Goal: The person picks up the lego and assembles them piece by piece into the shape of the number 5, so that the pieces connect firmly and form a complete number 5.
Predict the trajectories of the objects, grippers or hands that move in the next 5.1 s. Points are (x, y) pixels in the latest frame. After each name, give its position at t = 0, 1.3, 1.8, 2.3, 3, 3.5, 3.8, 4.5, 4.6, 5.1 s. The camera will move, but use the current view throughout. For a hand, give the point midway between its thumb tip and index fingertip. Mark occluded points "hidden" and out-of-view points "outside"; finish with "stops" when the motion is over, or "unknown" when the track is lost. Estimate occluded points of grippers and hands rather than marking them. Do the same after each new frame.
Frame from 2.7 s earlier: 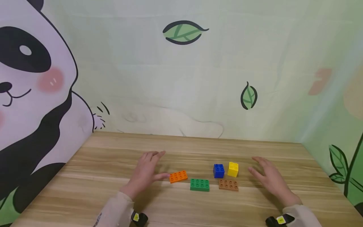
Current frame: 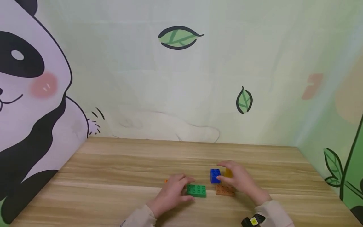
blue square lego brick: (216, 176) (216, 175) (216, 173) (216, 170) (213, 172) (211, 175) (209, 177) (206, 181) (205, 182) (203, 184)
right hand: (212, 166) (211, 168) (211, 166) (211, 164) (209, 166) (207, 169) (205, 171) (201, 175) (200, 176) (199, 177)

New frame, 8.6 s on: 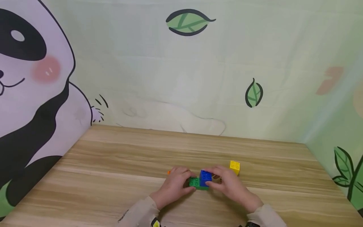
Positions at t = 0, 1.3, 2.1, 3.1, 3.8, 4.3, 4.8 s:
orange flat lego plate: (169, 172) (169, 172) (169, 172) (183, 173) (186, 171) (192, 171) (197, 169)
left hand: (193, 177) (193, 177) (188, 167) (179, 168) (182, 167) (186, 165) (191, 163)

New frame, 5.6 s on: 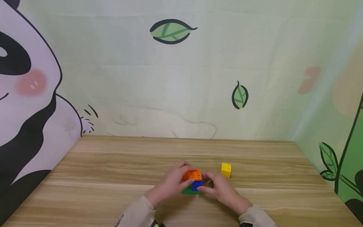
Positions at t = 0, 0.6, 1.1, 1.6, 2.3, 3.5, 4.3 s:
left hand: (193, 170) (193, 172) (194, 173) (194, 174) (194, 175) (192, 173) (185, 172)

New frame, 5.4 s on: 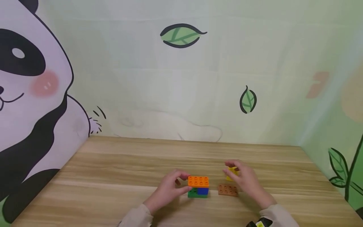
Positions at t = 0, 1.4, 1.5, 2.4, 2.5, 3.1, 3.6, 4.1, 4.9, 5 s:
yellow square lego brick: (231, 173) (232, 174) (232, 174) (232, 175) (232, 175) (231, 171) (230, 169) (227, 167) (222, 166) (221, 166)
right hand: (218, 162) (225, 168) (226, 168) (225, 168) (225, 168) (225, 164) (223, 162) (221, 160) (216, 159) (215, 159)

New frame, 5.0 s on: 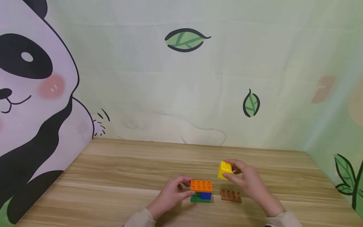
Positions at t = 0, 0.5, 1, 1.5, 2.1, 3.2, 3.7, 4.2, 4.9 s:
yellow square lego brick: (225, 170) (214, 173) (206, 175) (199, 178) (198, 180) stops
right hand: (218, 163) (208, 166) (200, 168) (194, 171) (192, 173) stops

